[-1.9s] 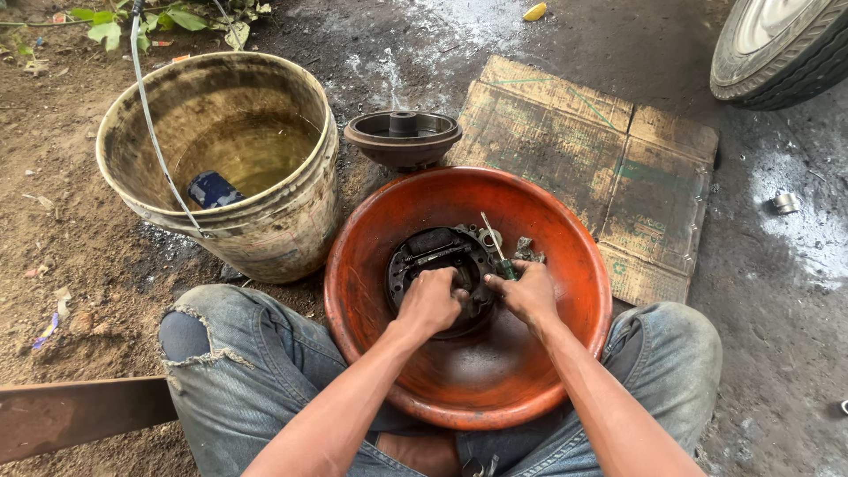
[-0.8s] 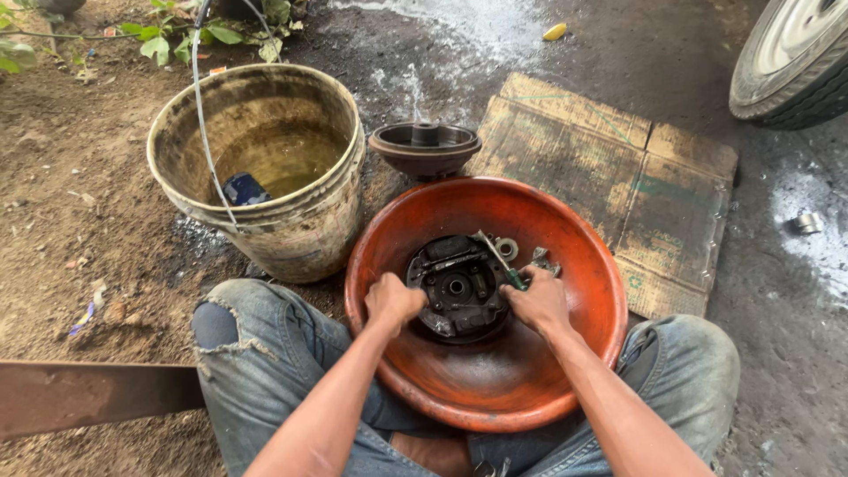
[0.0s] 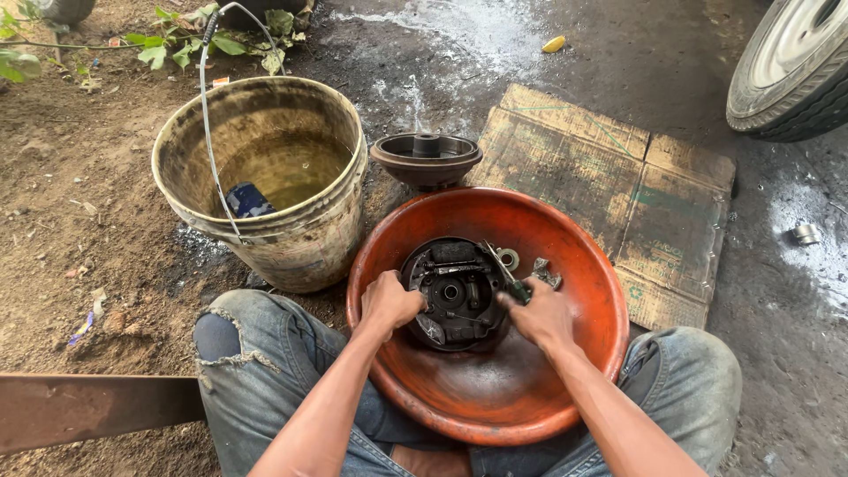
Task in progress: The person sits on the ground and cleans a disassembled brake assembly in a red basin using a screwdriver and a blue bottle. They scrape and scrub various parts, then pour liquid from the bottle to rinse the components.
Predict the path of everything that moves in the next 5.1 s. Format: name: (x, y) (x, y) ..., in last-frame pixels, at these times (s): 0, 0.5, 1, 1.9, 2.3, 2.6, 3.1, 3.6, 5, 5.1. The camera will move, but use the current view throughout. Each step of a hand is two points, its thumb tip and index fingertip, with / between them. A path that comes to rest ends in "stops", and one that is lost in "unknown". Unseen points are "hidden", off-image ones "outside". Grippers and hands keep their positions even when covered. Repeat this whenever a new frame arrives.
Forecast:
green-handled screwdriver: (510, 278) (489, 343) (488, 352) (512, 251) (514, 252) (529, 251) (545, 251) (546, 252) (555, 255) (563, 248)
spring-linked pair of brake shoes: (453, 285) (444, 287) (451, 288) (451, 281) (457, 283) (456, 285) (461, 283) (465, 282) (462, 280) (477, 281)
round black brake backing plate: (452, 293) (441, 297) (442, 310) (446, 294) (453, 295) (453, 293) (457, 292) (460, 291) (464, 297) (464, 297)
left hand: (423, 302)/(404, 289) (419, 297)/(401, 298) (431, 286)/(423, 294) (414, 307)/(407, 287) (428, 316)/(417, 300) (420, 306)/(416, 292) (418, 283)/(405, 294) (433, 294)/(411, 298) (416, 268)/(422, 278) (439, 280)/(446, 284)
right hand: (501, 296)/(519, 288) (493, 352)/(496, 338) (485, 356)/(492, 339) (503, 286)/(513, 271) (508, 274)/(517, 269) (512, 274)/(524, 267) (512, 286)/(522, 288) (508, 283)/(512, 289) (514, 263)/(518, 271) (525, 257)/(525, 262)

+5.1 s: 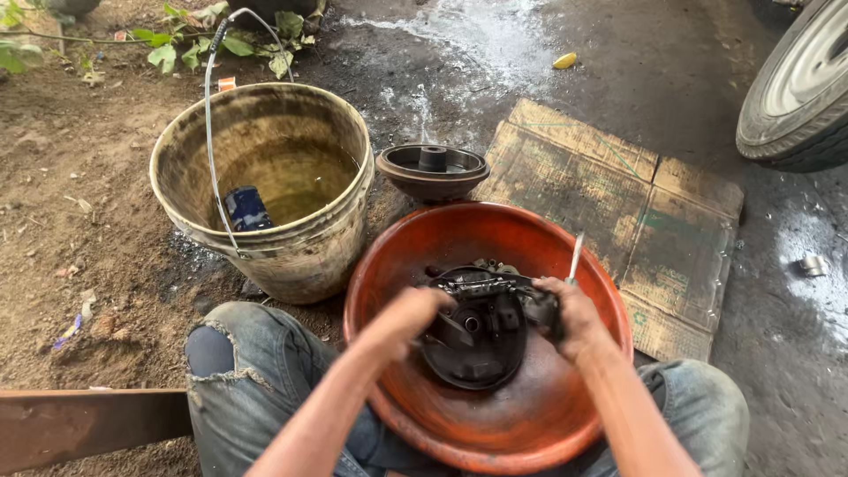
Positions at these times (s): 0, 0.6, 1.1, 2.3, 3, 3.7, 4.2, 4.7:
green-handled screwdriver: (572, 269) (551, 260) (564, 249) (555, 264) (568, 274) (552, 271) (550, 278) (556, 284)
spring-linked pair of brake shoes: (482, 298) (487, 291) (476, 281) (469, 290) (470, 287) (460, 280) (458, 283) (466, 294)
left hand: (443, 295)/(450, 299) (444, 298)/(440, 306) (418, 283)/(426, 291) (426, 292)/(405, 283) (434, 282)/(417, 278) (406, 288)/(397, 255) (404, 288)/(406, 272) (438, 284)/(432, 286)
right hand: (533, 276)/(533, 282) (525, 273)/(528, 283) (518, 258)/(518, 266) (518, 285)/(533, 295) (521, 308)/(532, 301) (506, 304)/(528, 302) (504, 315)/(520, 304) (508, 320)/(517, 308)

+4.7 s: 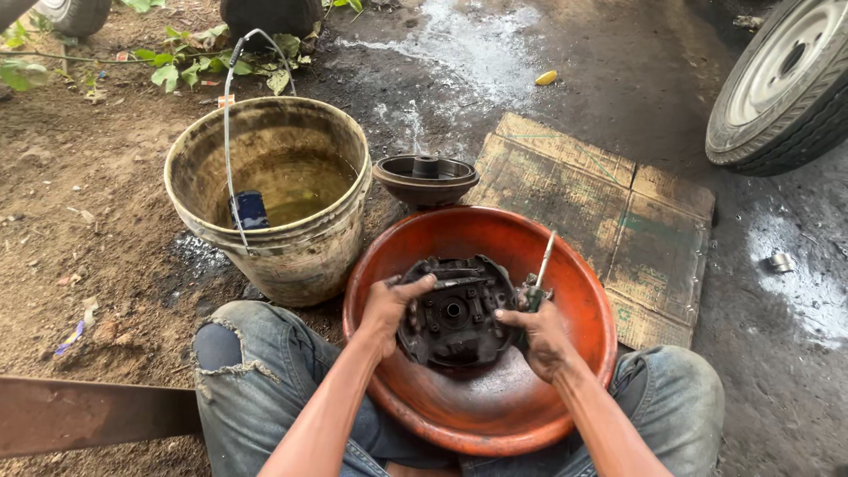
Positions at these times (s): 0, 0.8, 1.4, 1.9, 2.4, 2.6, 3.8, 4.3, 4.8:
green-handled screwdriver: (541, 280) (544, 278) (542, 275) (541, 272) (561, 275) (557, 279) (546, 253) (516, 268) (498, 276)
spring-linked pair of brake shoes: (457, 291) (459, 293) (470, 294) (474, 302) (488, 285) (485, 285) (471, 296) (461, 335) (455, 334)
left hand: (430, 282)/(424, 285) (425, 281)/(419, 288) (447, 295)/(421, 267) (459, 345)/(471, 336) (464, 344)/(475, 335) (460, 339)/(471, 334) (455, 273)/(461, 296) (417, 279)/(431, 300) (425, 296)/(424, 305)
right hand: (497, 315)/(506, 304) (503, 312)/(516, 296) (497, 317)/(504, 295) (503, 324)/(523, 299) (519, 315)/(522, 284) (515, 314)/(518, 286) (506, 267)/(518, 285) (490, 292)/(489, 293) (487, 294)/(485, 280)

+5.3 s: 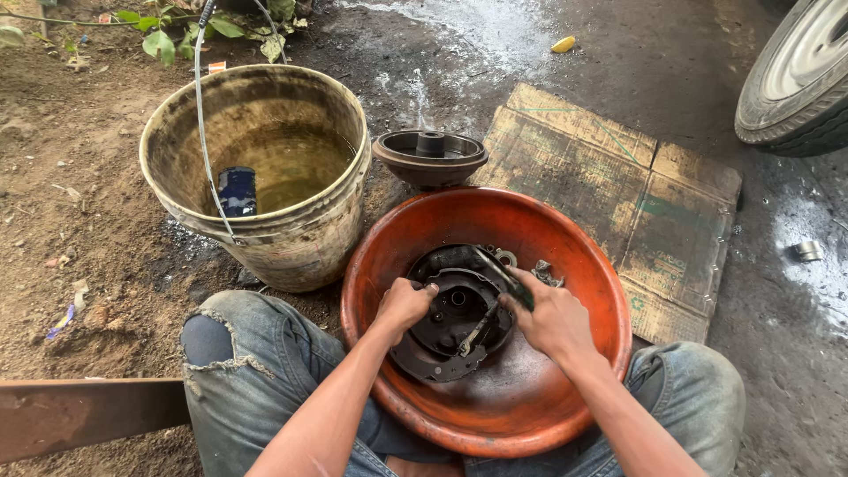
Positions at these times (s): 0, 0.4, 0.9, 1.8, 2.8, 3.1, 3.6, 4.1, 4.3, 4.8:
green-handled screwdriver: (506, 278) (474, 286) (461, 277) (456, 280) (475, 289) (460, 256) (463, 250) (464, 243) hidden hidden
left hand: (436, 287)/(418, 294) (438, 287)/(413, 293) (438, 287)/(415, 292) (436, 291)/(421, 287) (427, 295)/(420, 288) (425, 295)/(421, 291) (429, 293)/(421, 287) (427, 299)/(415, 293) stops
right hand: (505, 300)/(512, 274) (479, 297)/(482, 287) (476, 285)/(478, 283) (476, 293)/(478, 289) (480, 298)/(484, 278) (452, 252)/(455, 228) (479, 211)/(484, 235) (475, 220)/(480, 243) (483, 240)/(467, 257) (461, 234)/(457, 254)

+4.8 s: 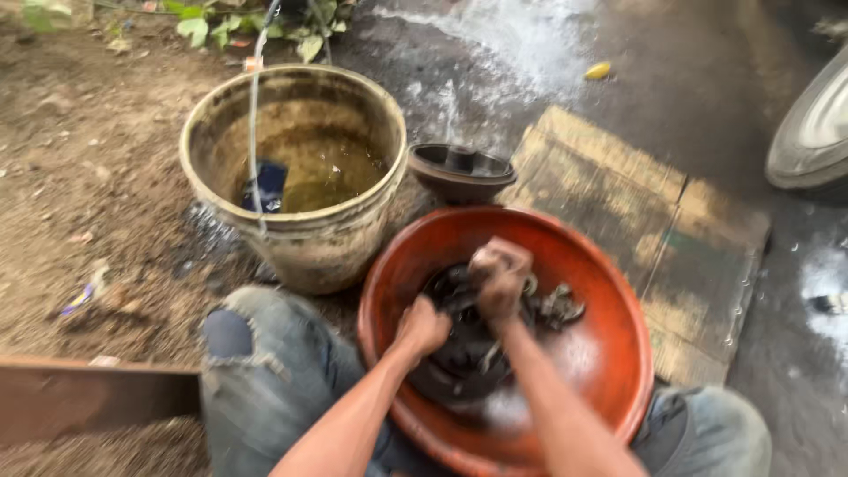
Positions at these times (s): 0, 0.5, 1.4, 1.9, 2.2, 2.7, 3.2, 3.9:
green-handled screwdriver: hidden hidden (500, 256) (566, 292) (586, 288) (592, 331) (599, 377) (599, 377)
spring-linked pair of brake shoes: (468, 348) (468, 346) (467, 339) (463, 338) (467, 334) (470, 333) (484, 327) (490, 323)
left hand: (438, 309)/(424, 298) (440, 307)/(431, 300) (444, 302)/(435, 303) (446, 299)/(434, 302) (437, 273)/(412, 265) (465, 336)/(454, 317) (487, 360)/(477, 334) (471, 312)/(465, 316)
right hand: (487, 243)/(480, 263) (495, 243)/(495, 265) (485, 239)/(488, 258) (606, 235)/(603, 250) (569, 251)/(572, 248) (509, 307)/(532, 298) (520, 296)/(518, 287) (526, 285)/(531, 305)

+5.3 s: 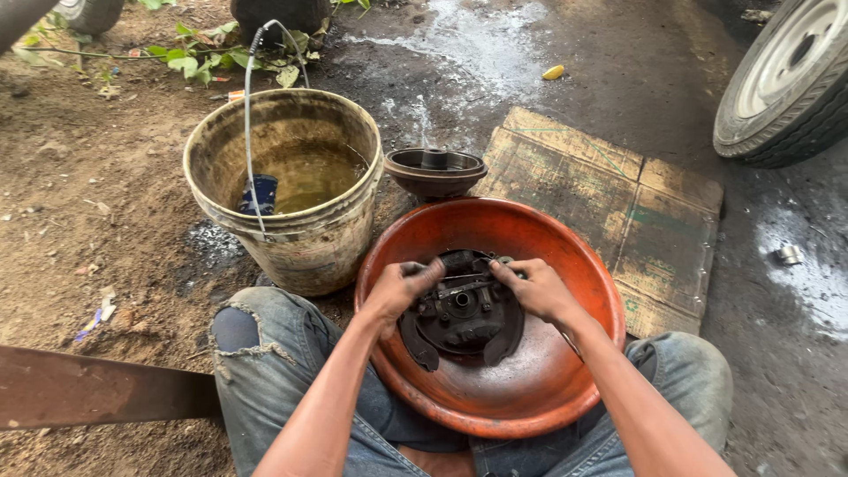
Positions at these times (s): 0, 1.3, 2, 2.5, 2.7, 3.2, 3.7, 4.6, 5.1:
green-handled screwdriver: (572, 346) (494, 265) (491, 265) (492, 267) (488, 268) (478, 262) (461, 272) (455, 257) (457, 268)
spring-linked pair of brake shoes: (461, 302) (455, 302) (453, 302) (452, 301) (449, 300) (449, 297) (448, 302) (449, 322) (447, 320)
left hand: (440, 266)/(433, 279) (435, 292)/(401, 293) (435, 291)/(400, 291) (435, 291)/(402, 291) (433, 290)/(401, 291) (434, 289)/(405, 284) (432, 288)/(399, 283) (464, 287)/(460, 269) (460, 283)/(467, 263)
right hand: (493, 266)/(494, 278) (528, 223)/(526, 250) (518, 228)/(523, 254) (527, 243)/(534, 262) (527, 237)/(532, 259) (504, 224)/(502, 249) (459, 256)/(461, 271) (453, 244)/(446, 249) (446, 196)/(455, 166)

